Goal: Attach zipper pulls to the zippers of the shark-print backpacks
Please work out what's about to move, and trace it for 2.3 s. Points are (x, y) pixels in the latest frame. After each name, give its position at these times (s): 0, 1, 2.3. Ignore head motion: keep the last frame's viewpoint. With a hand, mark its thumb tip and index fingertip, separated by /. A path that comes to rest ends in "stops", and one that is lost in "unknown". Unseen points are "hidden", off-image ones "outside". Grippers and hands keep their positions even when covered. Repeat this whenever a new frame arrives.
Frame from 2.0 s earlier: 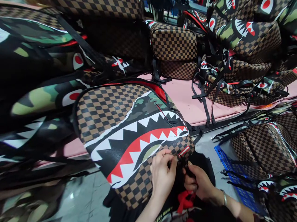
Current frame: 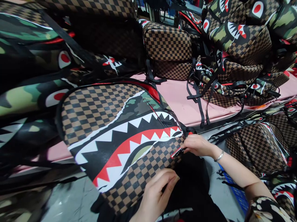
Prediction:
black thread snips with red ribbon: (184, 150) (190, 145) (189, 141)
left hand: (174, 179)/(177, 180) (175, 178)/(178, 176) (183, 182)/(186, 182)
right hand: (183, 152)/(183, 150) (188, 150)/(186, 147) (190, 144)/(191, 140)

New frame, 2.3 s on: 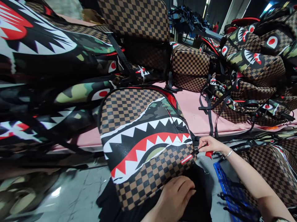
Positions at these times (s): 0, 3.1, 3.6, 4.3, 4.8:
shark-print checkered backpack: (146, 143) hidden (156, 122) (147, 138) (158, 131)
black thread snips with red ribbon: (200, 150) hidden hidden hidden (149, 169)

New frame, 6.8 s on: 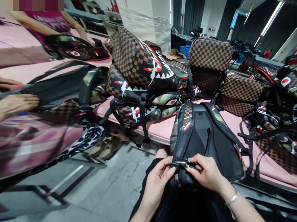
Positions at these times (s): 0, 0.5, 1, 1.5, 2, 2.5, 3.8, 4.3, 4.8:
black thread snips with red ribbon: (188, 164) (190, 163) (188, 160) (181, 136) (181, 133) (179, 149) stops
left hand: (175, 168)/(173, 160) (176, 168)/(175, 162) (174, 166)/(173, 160) (178, 163)/(170, 150) (167, 155)/(166, 150) (168, 157)/(169, 152) (171, 159)/(172, 153) stops
right hand: (188, 169)/(189, 164) (187, 167)/(188, 165) (187, 164)/(188, 162) (175, 143)/(176, 141) (177, 136)/(178, 135) (182, 151)/(180, 151) (183, 150)/(179, 149) (183, 151)/(178, 151) (181, 152)/(178, 152)

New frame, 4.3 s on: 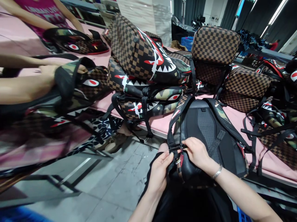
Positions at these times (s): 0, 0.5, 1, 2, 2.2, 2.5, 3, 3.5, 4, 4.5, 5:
shark-print checkered backpack: (209, 142) (209, 142) (209, 142) (209, 143) (209, 143) (209, 144) (210, 144) (210, 145) (210, 143) (209, 154) (210, 142)
black thread snips with red ribbon: (182, 146) (181, 147) (184, 144) (182, 150) (184, 150) (186, 151) (188, 145) (187, 149) (186, 152) (182, 157) (179, 159)
left hand: (176, 154)/(177, 148) (177, 154)/(177, 148) (176, 154)/(177, 149) (176, 157)/(174, 147) (176, 157)/(174, 146) (173, 155)/(170, 146) (174, 155)/(170, 146) (174, 154)/(171, 145) (173, 154)/(174, 152) (166, 154)/(168, 156) (164, 150)/(164, 151)
right hand: (186, 147)/(181, 147) (184, 148)/(181, 147) (187, 145)/(184, 146) (177, 155)/(176, 150) (178, 152)/(181, 156) (181, 152)/(178, 155) (182, 146)/(182, 150) (182, 149)/(181, 152) (180, 150)/(179, 155) (175, 159)/(176, 155) (178, 160)/(177, 160)

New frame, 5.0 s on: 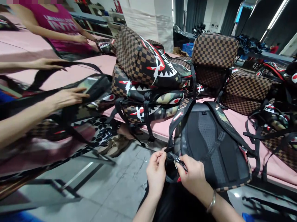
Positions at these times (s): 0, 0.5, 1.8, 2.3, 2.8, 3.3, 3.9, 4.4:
black thread snips with red ribbon: (180, 163) (178, 163) (194, 150) (187, 154) (185, 155) (208, 151) (183, 168) (175, 170)
left hand: (165, 154)/(165, 155) (165, 154)/(165, 155) (173, 151)/(174, 145) (176, 153)/(176, 148) (176, 154)/(175, 149) (175, 154)/(174, 148) (173, 154)/(173, 149) (173, 159)/(171, 152)
right hand: (178, 164)/(178, 164) (176, 164)/(176, 164) (188, 148)/(185, 155) (181, 154)/(182, 161) (179, 157)/(179, 156) (198, 151)/(196, 162) (179, 165)/(175, 168) (176, 167)/(169, 164)

